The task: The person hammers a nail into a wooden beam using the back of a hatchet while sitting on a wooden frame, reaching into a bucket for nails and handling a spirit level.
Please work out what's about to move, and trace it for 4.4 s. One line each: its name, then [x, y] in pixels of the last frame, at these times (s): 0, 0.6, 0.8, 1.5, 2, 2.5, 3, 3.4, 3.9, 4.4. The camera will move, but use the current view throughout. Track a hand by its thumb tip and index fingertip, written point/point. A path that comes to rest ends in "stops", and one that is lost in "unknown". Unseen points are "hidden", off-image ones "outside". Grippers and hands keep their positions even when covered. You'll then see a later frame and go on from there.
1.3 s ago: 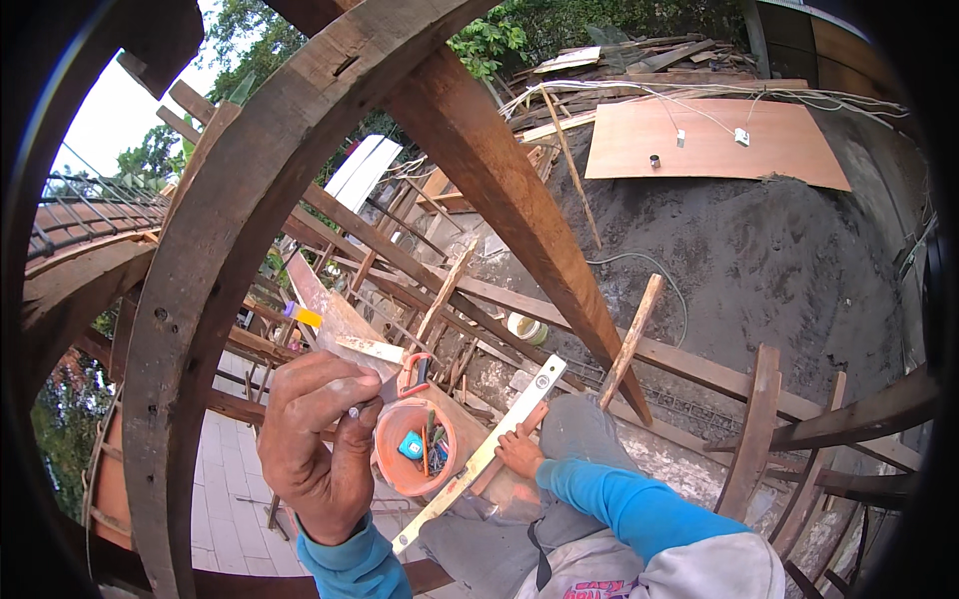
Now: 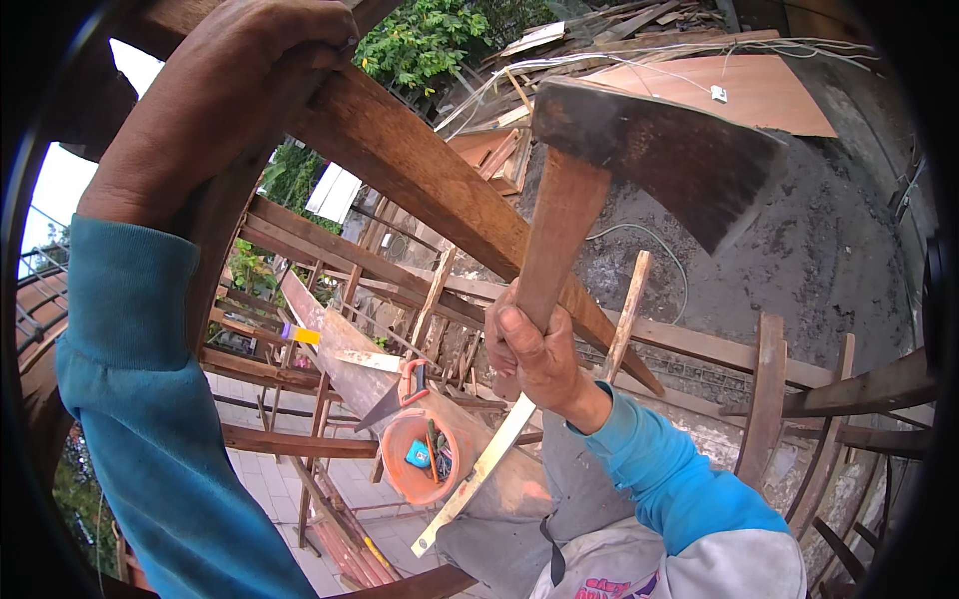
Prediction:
hatchet with wooden handle: [566, 210] [535, 155] [483, 136] [580, 322] [620, 391] [618, 394] [614, 392] [603, 392] [584, 324] [571, 255]
steel nail: hidden hidden hidden hidden hidden hidden hidden [448, 438] [410, 161] [343, 74]
left hand: [318, 51]/[325, 40] [330, 50]/[332, 52] [330, 49]/[327, 56] [428, 425]/[430, 414] [439, 471]/[436, 472] [440, 461]/[438, 459] [426, 452]/[418, 443] [444, 423]/[444, 416] [392, 178]/[407, 146] [304, 89]/[324, 71]
right hand: [507, 317]/[501, 332] [465, 282]/[462, 315] [424, 277]/[428, 312] [565, 362]/[566, 390] [606, 420]/[612, 440] [607, 414]/[612, 432] [603, 415]/[611, 432] [588, 425]/[599, 437] [548, 386]/[558, 398] [540, 332]/[548, 348]

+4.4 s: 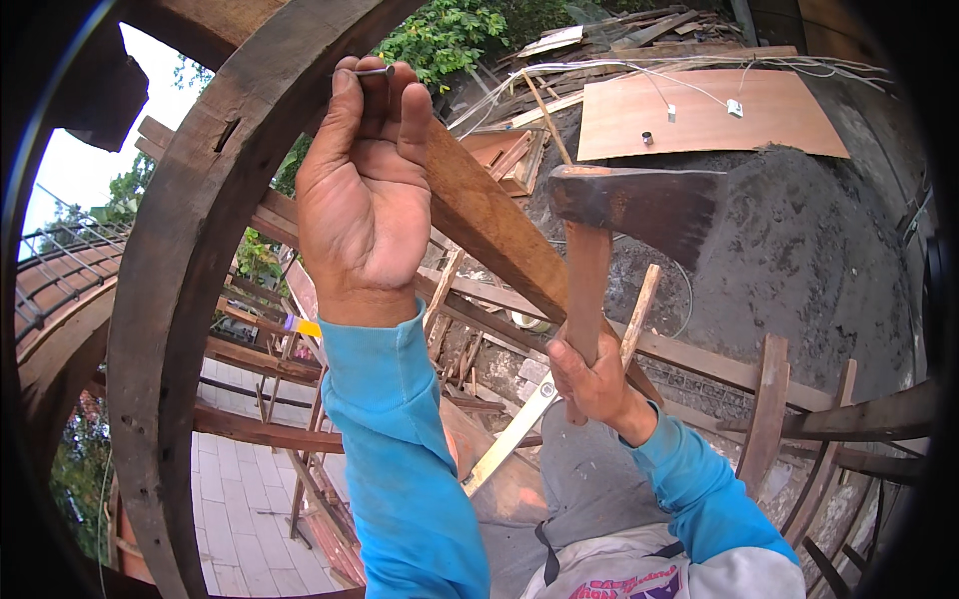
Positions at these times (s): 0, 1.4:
hatchet with wooden handle: [587, 270] [602, 177]
right hand: [552, 345]/[558, 361] [483, 277]/[479, 293]

